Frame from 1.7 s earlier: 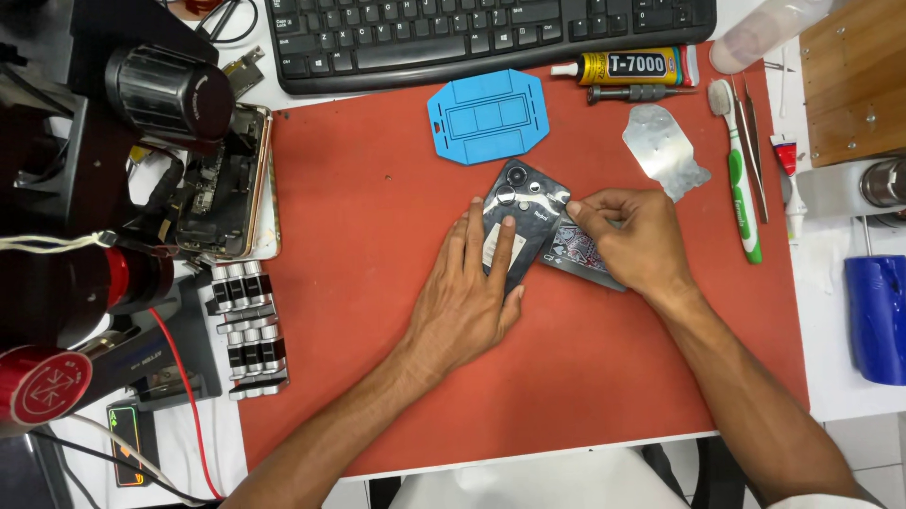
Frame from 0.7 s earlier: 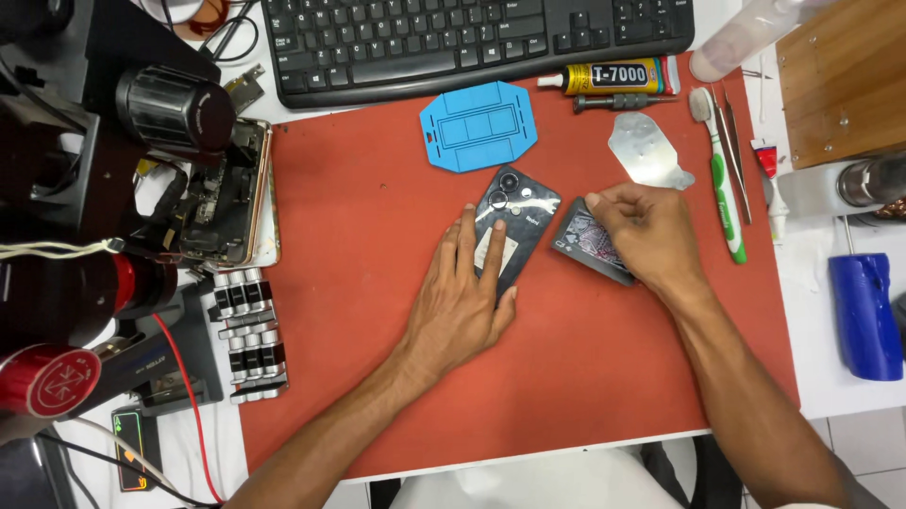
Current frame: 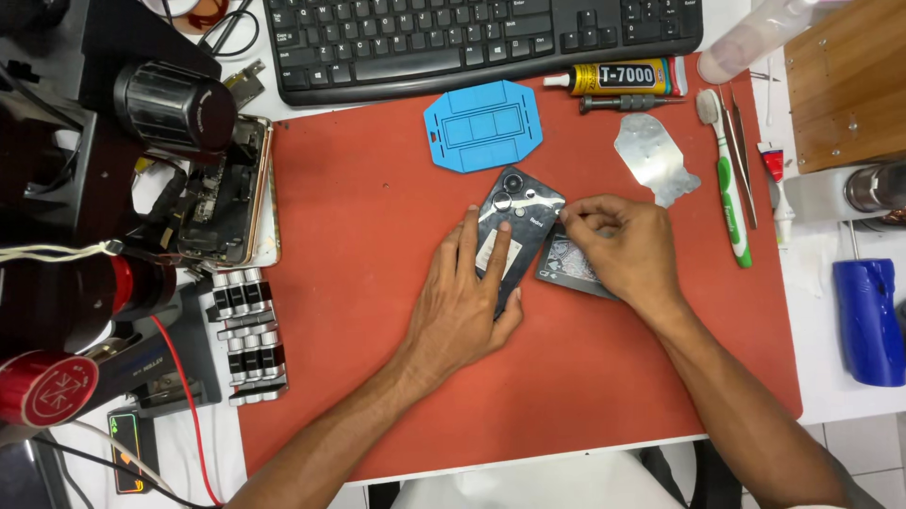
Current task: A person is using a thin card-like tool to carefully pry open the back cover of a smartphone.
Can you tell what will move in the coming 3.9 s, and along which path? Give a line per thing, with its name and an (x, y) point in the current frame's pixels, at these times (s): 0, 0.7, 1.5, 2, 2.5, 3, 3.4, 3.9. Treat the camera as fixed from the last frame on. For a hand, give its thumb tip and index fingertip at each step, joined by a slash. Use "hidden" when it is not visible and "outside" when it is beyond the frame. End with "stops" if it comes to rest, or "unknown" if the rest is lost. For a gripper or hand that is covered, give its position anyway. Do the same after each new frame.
left hand: (516, 288)/(507, 226) (512, 289)/(505, 226) (525, 272)/(503, 229) (523, 271)/(499, 231) (522, 274)/(499, 226) (522, 279)/(499, 199) (521, 284)/(529, 213) (517, 282)/(533, 217)
right hand: (567, 217)/(567, 210) (582, 213)/(572, 213) (563, 237)/(558, 249) (560, 253)/(562, 274) (564, 241)/(559, 258) (563, 224)/(557, 237) (565, 218)/(558, 230) (568, 215)/(560, 228)

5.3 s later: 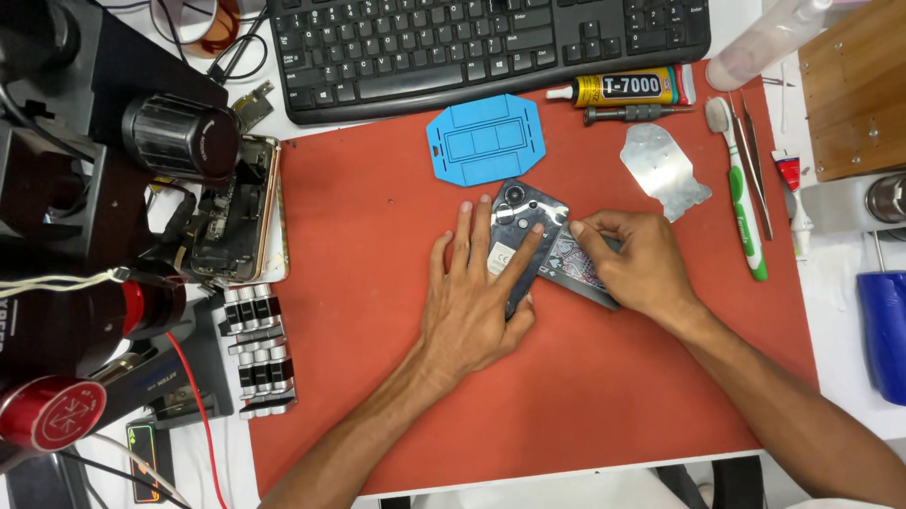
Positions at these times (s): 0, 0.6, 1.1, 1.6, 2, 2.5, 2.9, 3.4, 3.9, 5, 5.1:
black playing card: (585, 269) (583, 258) (589, 256) (590, 246) (590, 244) (602, 241) (598, 235) (601, 233) (599, 234) (592, 241) (596, 241)
right hand: (581, 229)/(570, 241) (576, 216)/(567, 228) (584, 215)/(574, 229) (576, 207)/(566, 217) (576, 206)/(568, 216) (585, 207)/(577, 218) (575, 203)/(566, 213) (578, 202)/(567, 213) (578, 202)/(570, 214) (581, 203)/(579, 217) (584, 202)/(582, 219)

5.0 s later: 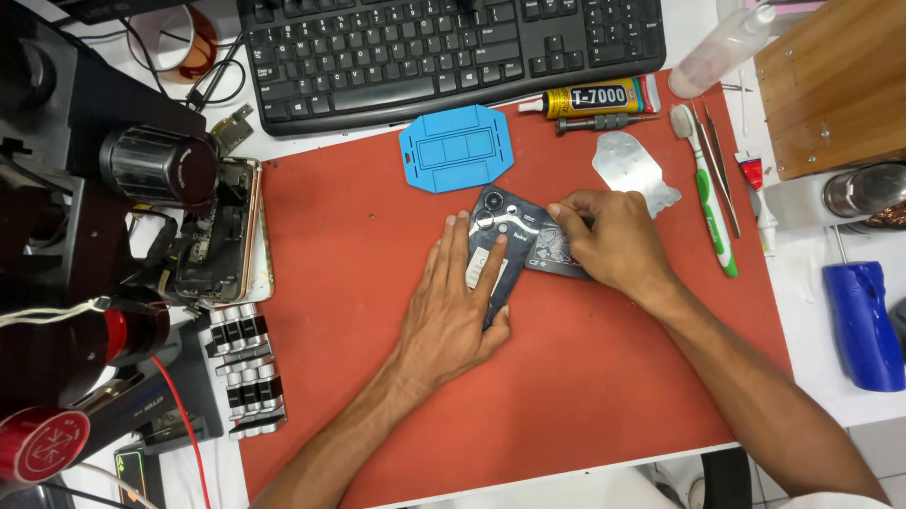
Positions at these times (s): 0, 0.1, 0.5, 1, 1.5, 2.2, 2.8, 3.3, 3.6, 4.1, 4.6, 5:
dark gray smartphone: (486, 262) (487, 261) (486, 261) (486, 262) (480, 265) (474, 267) (472, 267) (477, 266) (462, 268) stops
black playing card: (571, 246) (574, 246) (581, 237) (586, 236) (600, 230) (603, 271) (597, 268) (606, 291) (592, 295) (586, 292) (588, 286) (596, 295)
left hand: (503, 308)/(504, 238) (504, 308)/(506, 237) (502, 315)/(511, 247) (500, 311)/(508, 244) (479, 319)/(503, 251) (502, 284)/(497, 262) (515, 289)/(486, 212) (532, 295)/(496, 220) (519, 293)/(487, 221) stops
right hand: (558, 210)/(557, 224) (561, 209)/(560, 225) (553, 201)/(551, 214) (560, 200)/(556, 212) (577, 199)/(571, 212) (569, 245)/(569, 256) (563, 239)/(564, 250) (570, 277)/(573, 281) (560, 276)/(560, 284) (556, 268)/(552, 278) (560, 261)/(555, 271) (563, 275)/(559, 286)

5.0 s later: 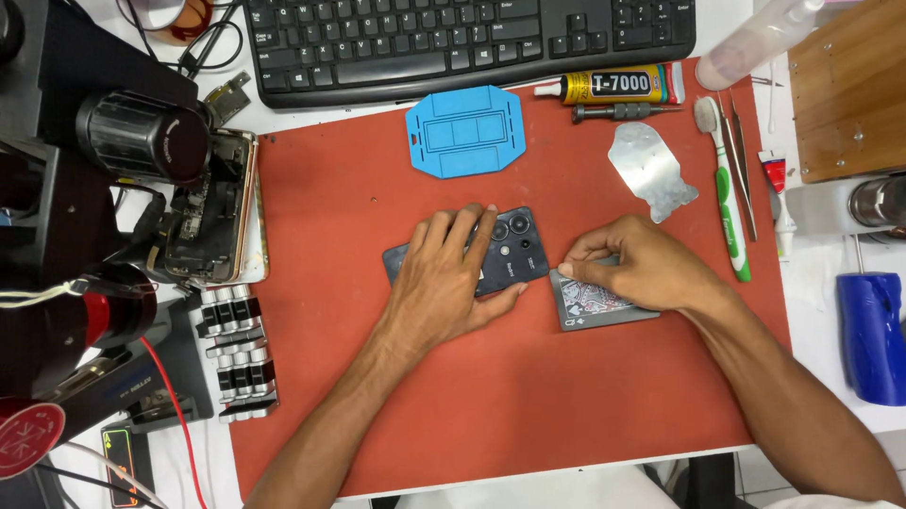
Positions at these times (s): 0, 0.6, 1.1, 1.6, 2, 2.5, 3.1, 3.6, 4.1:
black playing card: (603, 293) (600, 295) (592, 289) (587, 287) (591, 287) (585, 285) (583, 288) (585, 286) (597, 290)
right hand: (570, 270)/(565, 282) (568, 270)/(563, 282) (562, 260)/(554, 269) (559, 260)/(550, 264) (562, 260)/(553, 264) (557, 256)/(549, 261) (553, 259)/(547, 264) (560, 256)/(553, 259) (564, 267)/(562, 274)

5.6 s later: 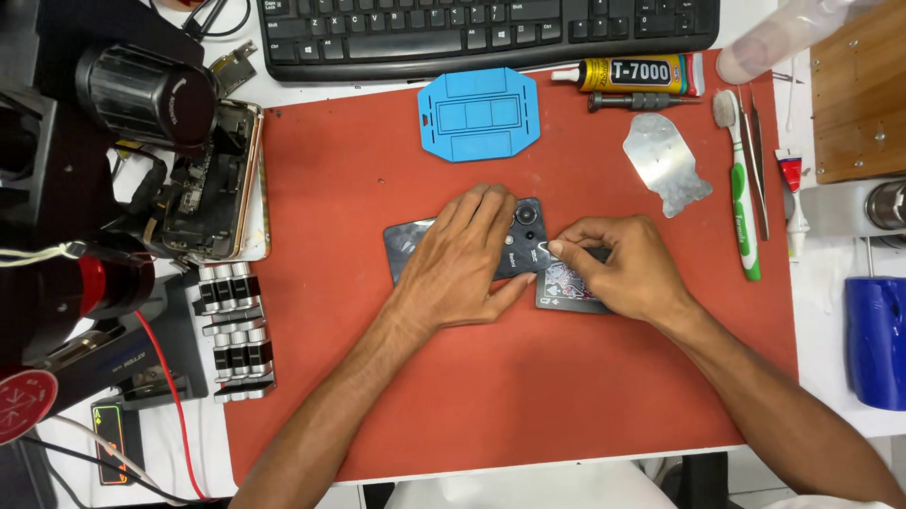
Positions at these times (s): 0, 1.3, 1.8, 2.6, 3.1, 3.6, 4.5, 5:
black playing card: (583, 280) (585, 277) (586, 267) (603, 272) (593, 274) (588, 273) stops

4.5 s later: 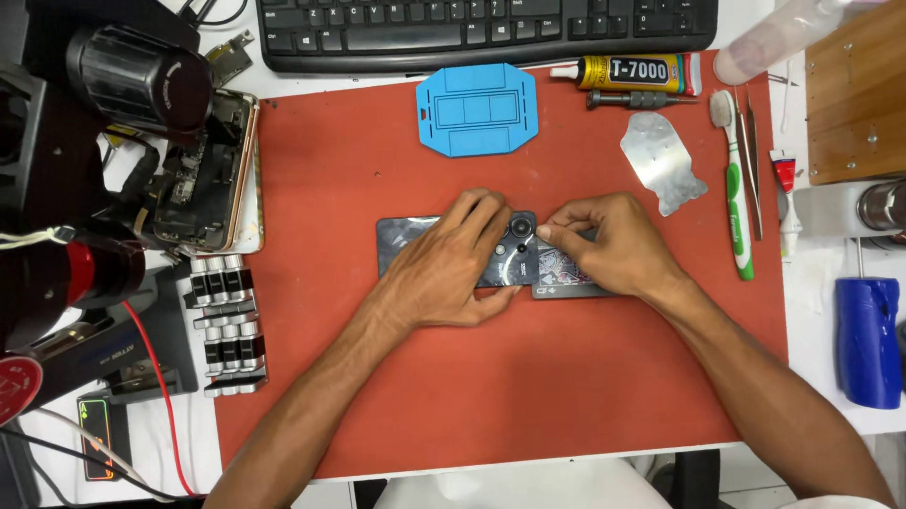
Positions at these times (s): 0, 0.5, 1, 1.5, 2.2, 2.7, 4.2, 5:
dark gray smartphone: (457, 250) (458, 252) (454, 252) (451, 256) (451, 257) (446, 266) stops
left hand: (510, 288)/(510, 214) (507, 289)/(507, 215) (502, 295)/(508, 220) (497, 303)/(508, 224) (510, 313)/(516, 234) (504, 326)/(516, 249) (510, 308)/(512, 230) (501, 316)/(514, 238)
right hand: (547, 231)/(539, 236) (553, 233)/(545, 237) (551, 233)/(543, 238) (547, 247)/(542, 249) (543, 257)/(540, 267) (546, 247)/(538, 252) (543, 251)/(535, 258) (542, 252)/(531, 255)

